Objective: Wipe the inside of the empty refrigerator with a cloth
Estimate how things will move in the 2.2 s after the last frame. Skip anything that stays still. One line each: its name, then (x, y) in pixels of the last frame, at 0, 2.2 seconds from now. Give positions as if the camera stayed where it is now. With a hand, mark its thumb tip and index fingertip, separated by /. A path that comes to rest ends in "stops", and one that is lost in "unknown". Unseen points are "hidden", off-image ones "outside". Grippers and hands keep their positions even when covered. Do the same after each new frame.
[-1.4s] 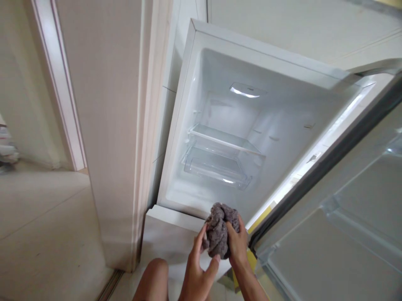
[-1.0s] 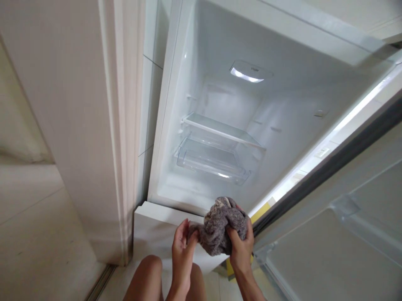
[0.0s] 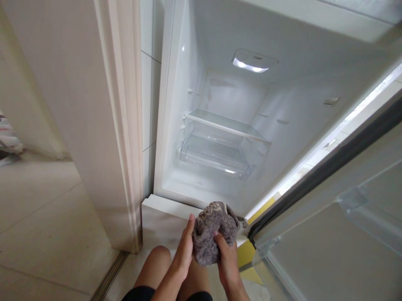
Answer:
gray-brown cleaning cloth: (214, 232) (186, 169)
left hand: (194, 214)/(207, 219) (161, 199)/(154, 188)
right hand: (216, 231)/(219, 220) (177, 169)/(180, 165)

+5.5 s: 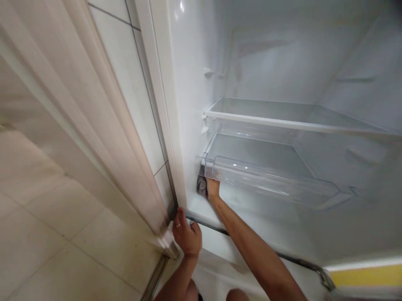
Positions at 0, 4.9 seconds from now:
gray-brown cleaning cloth: (203, 183) (225, 188)
right hand: (207, 169)/(209, 167) (240, 175)/(235, 169)

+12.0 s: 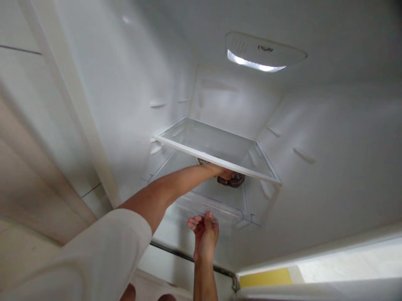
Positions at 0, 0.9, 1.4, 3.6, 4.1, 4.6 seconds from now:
gray-brown cleaning cloth: (229, 176) (182, 169) (181, 160) (245, 153) (250, 165) (255, 191)
left hand: (234, 161)/(233, 161) (185, 165)/(185, 159) (185, 161)/(189, 163) (240, 151)/(240, 145) (253, 169)/(250, 163) (242, 193)/(253, 187)

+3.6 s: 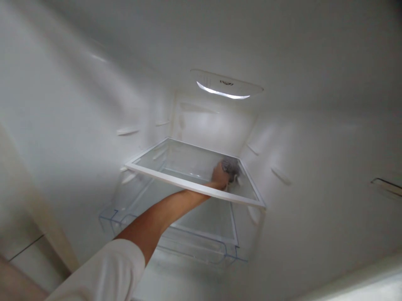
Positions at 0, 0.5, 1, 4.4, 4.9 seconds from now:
gray-brown cleaning cloth: (230, 171) (236, 185) (243, 217) hidden hidden
left hand: (225, 171)/(225, 164) (240, 190)/(236, 183) (229, 222)/(240, 212) unknown

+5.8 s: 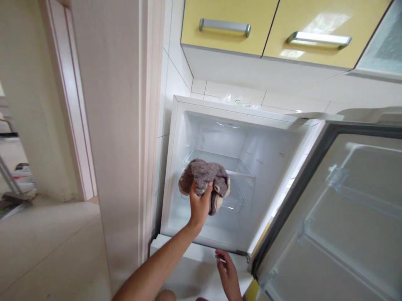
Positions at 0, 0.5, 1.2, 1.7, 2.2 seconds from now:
gray-brown cleaning cloth: (206, 182) (217, 207) (215, 231) (221, 244) (212, 247)
left hand: (210, 182)/(204, 177) (215, 223)/(220, 207) (218, 267)/(202, 224) (208, 244)/(206, 224) (218, 267)/(197, 232)
right hand: (219, 258)/(216, 252) (223, 257)/(226, 239) (215, 242)/(231, 220) (236, 234)/(236, 227) (226, 232)/(219, 217)

